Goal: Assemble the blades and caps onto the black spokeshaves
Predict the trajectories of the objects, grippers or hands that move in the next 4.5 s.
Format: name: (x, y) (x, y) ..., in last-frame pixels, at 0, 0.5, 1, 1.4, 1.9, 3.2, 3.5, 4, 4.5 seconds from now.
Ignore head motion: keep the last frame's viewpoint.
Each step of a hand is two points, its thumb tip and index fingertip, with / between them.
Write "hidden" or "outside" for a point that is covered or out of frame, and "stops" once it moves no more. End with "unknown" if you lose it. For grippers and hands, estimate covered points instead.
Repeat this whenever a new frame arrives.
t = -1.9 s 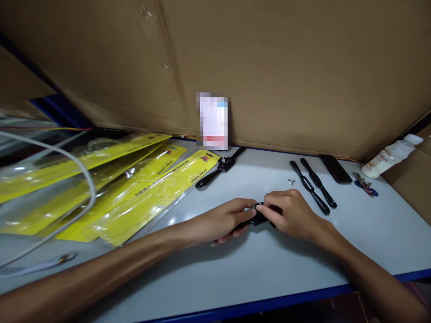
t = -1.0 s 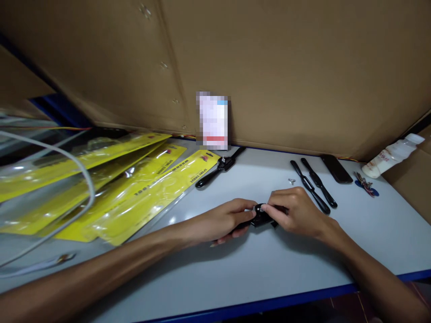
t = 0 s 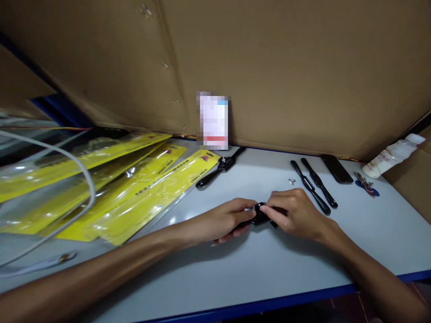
black spokeshave: (259, 216) (259, 216) (260, 216) (259, 215) (248, 184) (251, 181) stops
black spokeshave: (308, 185) (308, 185) (308, 185) (308, 185) (308, 185) (304, 180) (304, 171) (258, 184) (246, 180)
left hand: (260, 214)/(255, 222) (262, 214)/(255, 221) (261, 213)/(257, 220) (262, 214)/(260, 218) (246, 192)/(246, 175) (247, 197)/(257, 196) (249, 197)/(259, 196) (257, 198)/(260, 216) (256, 180)/(254, 202)
right hand: (262, 206)/(266, 219) (262, 205)/(264, 213) (263, 203)/(264, 213) (260, 206)/(267, 221) (289, 174)/(294, 189) (310, 191)/(313, 192) (304, 175)/(313, 186) (251, 201)/(255, 213) (281, 181)/(285, 193)

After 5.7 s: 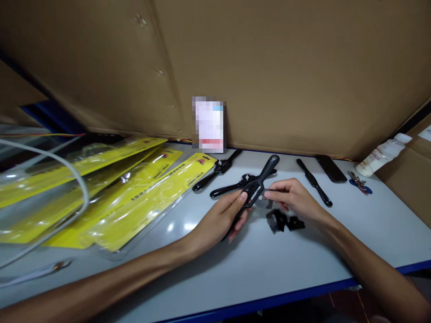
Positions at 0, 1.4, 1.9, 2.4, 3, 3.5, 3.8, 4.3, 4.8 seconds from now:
black spokeshave: (253, 193) (252, 192) (252, 196) (253, 201) (255, 201) (252, 196) (254, 197) (255, 201) (258, 204)
black blade cap: (280, 219) (280, 219) (280, 215) (254, 199) (256, 199) (253, 195) (255, 197) (256, 200) (258, 202)
silver thumb screw: (289, 182) (289, 182) (289, 182) (289, 182) (289, 182) (289, 182) (289, 181) (299, 166) (264, 192)
left hand: (255, 192)/(249, 211) (254, 191)/(249, 214) (249, 191)/(250, 214) (257, 198)/(250, 217) (259, 198)/(249, 218) (253, 197)/(248, 214) (254, 199)/(249, 216) (257, 201)/(250, 218) (257, 202)/(248, 220)
right hand: (262, 195)/(270, 204) (283, 217)/(291, 214) (277, 214)/(285, 213) (257, 199)/(263, 206) (258, 195)/(260, 205) (294, 173)/(296, 178) (289, 184)/(287, 178) (301, 168)/(295, 167) (271, 189)/(255, 188)

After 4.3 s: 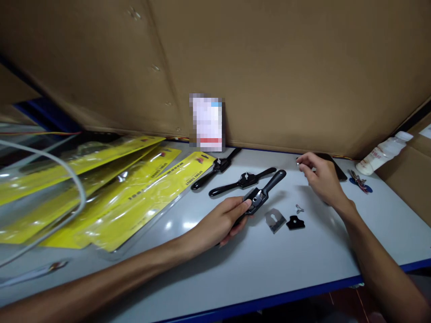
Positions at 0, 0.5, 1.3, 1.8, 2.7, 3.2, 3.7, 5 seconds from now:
black spokeshave: (255, 200) (257, 203) (259, 209) (260, 210) (250, 195) (250, 194) (252, 196) (254, 200)
black blade cap: (255, 199) (257, 202) (259, 208) (261, 209) (275, 200) (275, 200) (277, 202) (254, 199)
silver thumb screw: (298, 164) (263, 191) hidden hidden hidden hidden hidden (293, 188)
left hand: (256, 200)/(249, 217) (256, 201)/(247, 219) (260, 209)/(247, 224) (264, 212)/(248, 224) (253, 196)/(247, 212) (253, 196)/(248, 211) (257, 198)/(246, 213) (260, 205)/(245, 218)
right hand: (301, 166)/(295, 165) (270, 188)/(254, 187) (264, 196)/(263, 194) (261, 204)/(262, 206) (280, 190)/(280, 196) (280, 203)/(265, 197) (276, 198)/(282, 196) (294, 183)/(293, 182)

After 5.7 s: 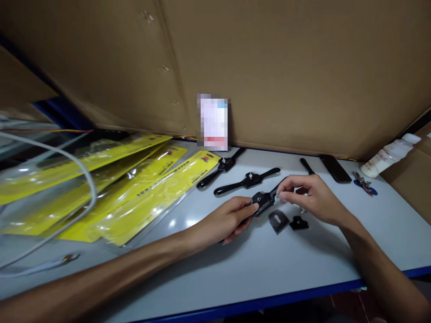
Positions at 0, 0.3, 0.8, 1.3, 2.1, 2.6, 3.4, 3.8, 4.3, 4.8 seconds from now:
black spokeshave: (261, 202) (261, 206) (261, 208) (260, 211) (259, 213) stops
black blade cap: (261, 200) (261, 204) (260, 207) hidden hidden hidden (262, 210) stops
silver thumb screw: (277, 196) (261, 199) (259, 202) (255, 204) (255, 205) (254, 206) (262, 206) stops
left hand: (262, 205)/(249, 218) (267, 208)/(252, 219) (267, 209)/(258, 217) (263, 207)/(255, 217) (261, 210)/(252, 219) (258, 210)/(254, 218) (261, 209)/(261, 214) (261, 214)/(260, 218) (258, 213)/(265, 215) (260, 214)/(265, 206)
right hand: (279, 193)/(281, 200) (263, 199)/(261, 202) (263, 197)/(262, 205) (261, 198)/(255, 209) (262, 206)/(254, 214) (263, 203)/(258, 211) (267, 198)/(262, 200) (260, 202)/(268, 213) (262, 200)/(261, 209) (257, 209)/(269, 206)

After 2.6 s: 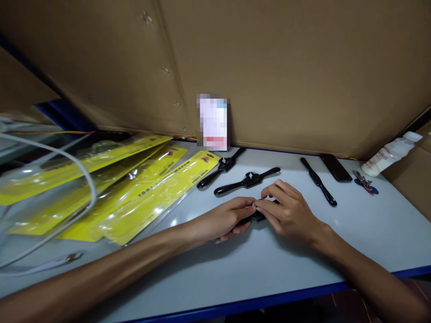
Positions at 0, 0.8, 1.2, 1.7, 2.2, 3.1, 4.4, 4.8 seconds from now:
left hand: (258, 209)/(255, 217) (261, 209)/(261, 213) (261, 213)/(261, 217) (259, 213)/(265, 214) (260, 213)/(266, 205) (259, 212)/(266, 213) (262, 212)/(263, 215) (261, 211)/(265, 212)
right hand: (264, 203)/(258, 211) (267, 198)/(262, 200) (260, 202)/(268, 212) (262, 199)/(261, 208) (258, 208)/(269, 206) (272, 201)/(259, 212) (262, 205)/(260, 211) (263, 203)/(257, 208)

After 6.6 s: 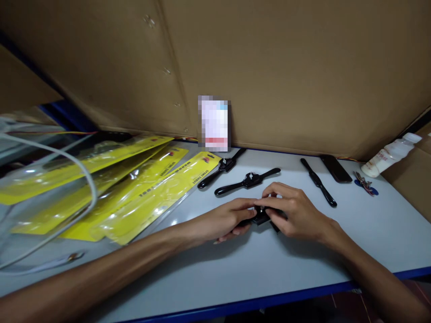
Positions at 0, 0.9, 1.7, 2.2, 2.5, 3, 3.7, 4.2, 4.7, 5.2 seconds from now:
left hand: (258, 211)/(265, 213) (262, 215)/(266, 215) (261, 213)/(269, 209) (259, 213)/(263, 217) (260, 214)/(266, 215) (260, 213)/(268, 210) (262, 215)/(267, 216) (265, 217)/(268, 221) (263, 217)/(266, 218) (265, 218)/(266, 222)
right hand: (269, 208)/(253, 211) (260, 206)/(254, 213) (263, 213)/(260, 211) (262, 207)/(259, 215) (261, 206)/(258, 212) (267, 207)/(259, 203) (264, 211)/(256, 209) (257, 208)/(269, 216) (267, 214)/(257, 209) (260, 211)/(268, 219)

